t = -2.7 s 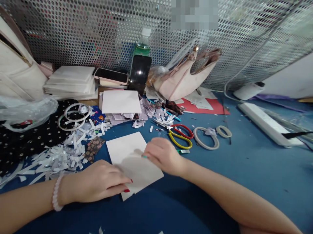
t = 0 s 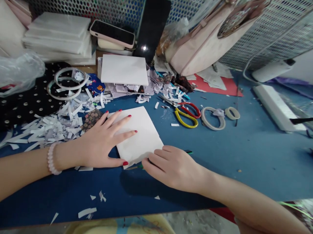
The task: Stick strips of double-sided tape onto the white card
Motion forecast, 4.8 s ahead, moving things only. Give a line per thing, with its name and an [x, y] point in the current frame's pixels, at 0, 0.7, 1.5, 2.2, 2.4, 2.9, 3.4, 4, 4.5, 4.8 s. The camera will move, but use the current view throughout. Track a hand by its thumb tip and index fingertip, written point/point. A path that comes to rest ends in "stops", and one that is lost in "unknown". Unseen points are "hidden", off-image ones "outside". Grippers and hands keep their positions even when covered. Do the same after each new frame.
white card: [136, 135] [136, 135] [136, 135] [136, 135] [136, 135] [136, 135] [136, 135] [142, 136] [149, 119] [137, 126]
green craft knife: [159, 161] [161, 158] [196, 107] [191, 105] [189, 106] [195, 102] [198, 96] [202, 98] stops
left hand: [124, 160]/[135, 133] [124, 162]/[134, 134] [123, 159]/[135, 133] [122, 158]/[135, 133] [123, 158]/[135, 132] [121, 156]/[134, 133] [116, 153]/[130, 126] [120, 154]/[129, 124] [112, 129]/[116, 102] [116, 133]/[127, 117]
right hand: [146, 162]/[146, 163] [149, 161]/[147, 162] [189, 105]/[181, 97] [196, 106]/[185, 102] [196, 107]/[184, 103] [188, 102]/[191, 107] [194, 99]/[189, 96] [160, 138]/[161, 103] [174, 151]/[159, 134] [149, 134]/[138, 116]

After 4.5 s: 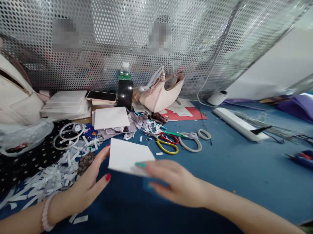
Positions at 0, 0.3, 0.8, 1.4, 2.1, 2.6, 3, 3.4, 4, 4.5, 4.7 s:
white card: [130, 158] [127, 163] [130, 173] [133, 179] [131, 176] [132, 178] stops
green craft knife: [170, 133] [170, 133] [170, 133] [170, 132] [152, 161] [152, 168] stops
left hand: [106, 169]/[107, 146] [111, 173]/[119, 156] [109, 179]/[122, 176] [109, 171]/[119, 160] [110, 172]/[114, 166] [118, 230]/[132, 202] [118, 200]/[124, 171] [115, 187]/[121, 165] [115, 182]/[118, 168] [108, 174]/[119, 168] [114, 179]/[122, 169]
right hand: [153, 183]/[136, 169] [139, 169]/[128, 154] [150, 153]/[142, 148] [167, 132]/[164, 133] [148, 162]/[147, 170] [147, 168]/[146, 178] stops

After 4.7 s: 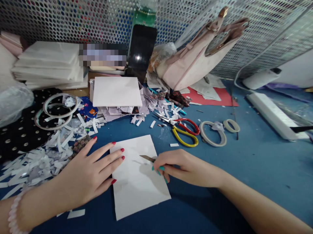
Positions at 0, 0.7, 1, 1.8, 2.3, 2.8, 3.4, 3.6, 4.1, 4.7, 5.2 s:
green craft knife: [168, 170] [168, 169] [205, 149] [153, 147] [157, 153] [158, 154] [160, 155] [159, 154] [160, 153] [160, 154] [157, 151]
left hand: [116, 174]/[125, 160] [114, 173]/[116, 161] [116, 173]/[120, 153] [116, 172]/[122, 152] [115, 171]/[121, 150] [115, 172]/[124, 152] stops
right hand: [160, 165]/[155, 175] [164, 168]/[157, 175] [184, 171]/[179, 161] [143, 155]/[141, 155] [141, 158]/[141, 163] [142, 157]/[141, 164] stops

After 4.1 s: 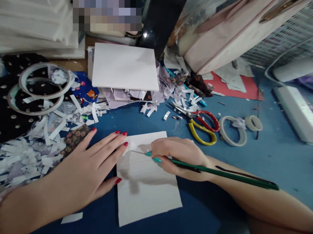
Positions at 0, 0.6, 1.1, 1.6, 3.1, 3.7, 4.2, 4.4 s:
white card: [147, 175] [147, 175] [147, 175] [147, 175] [147, 175] [147, 175] [147, 181] [146, 183]
green craft knife: [201, 168] [202, 170] [199, 166] [196, 163] [207, 164] [195, 137] [180, 137] [180, 139]
left hand: [119, 172]/[129, 147] [121, 173]/[128, 146] [123, 176]/[127, 147] [124, 177]/[128, 147] [129, 178]/[129, 148] [122, 178]/[128, 146] [118, 178]/[128, 145] [118, 179]/[129, 146]
right hand: [154, 154]/[154, 165] [156, 155]/[155, 167] [157, 159]/[154, 167] [153, 173]/[154, 169] [152, 167]/[164, 168] [180, 128]/[167, 127] [172, 133]/[169, 138] [161, 143]/[154, 145]

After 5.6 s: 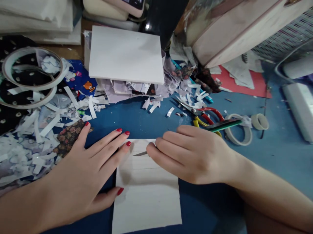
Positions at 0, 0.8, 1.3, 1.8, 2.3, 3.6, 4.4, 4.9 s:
green craft knife: [188, 138] [192, 139] [201, 147] [207, 157] [203, 154] [206, 156] [204, 153] [206, 157]
right hand: [153, 150]/[151, 149] [155, 152]/[150, 148] [162, 156]/[153, 151] [170, 163]/[153, 154] [168, 160]/[154, 154] [162, 165]/[150, 155] stops

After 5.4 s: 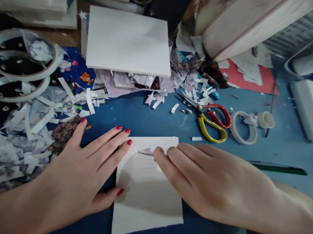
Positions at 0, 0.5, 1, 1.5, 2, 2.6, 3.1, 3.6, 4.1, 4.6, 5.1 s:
white card: [148, 183] [148, 183] [148, 183] [146, 154] stops
green craft knife: [218, 161] [210, 161] [201, 159] [181, 120] [178, 124] [181, 125] [183, 127] [184, 128] [187, 126] [187, 125] [193, 122]
left hand: [126, 177]/[132, 148] [122, 178]/[131, 146] [120, 181]/[129, 147] [121, 146]/[123, 114] [126, 151]/[126, 111] stops
right hand: [168, 169]/[152, 154] [173, 164]/[157, 153] [164, 160]/[154, 152] [157, 121]/[153, 123] [155, 125]/[150, 129] [156, 126]/[152, 130] [157, 128]/[151, 130] [160, 129]/[154, 131] [160, 126]/[154, 127] [160, 126]/[154, 127] [161, 123]/[159, 127]

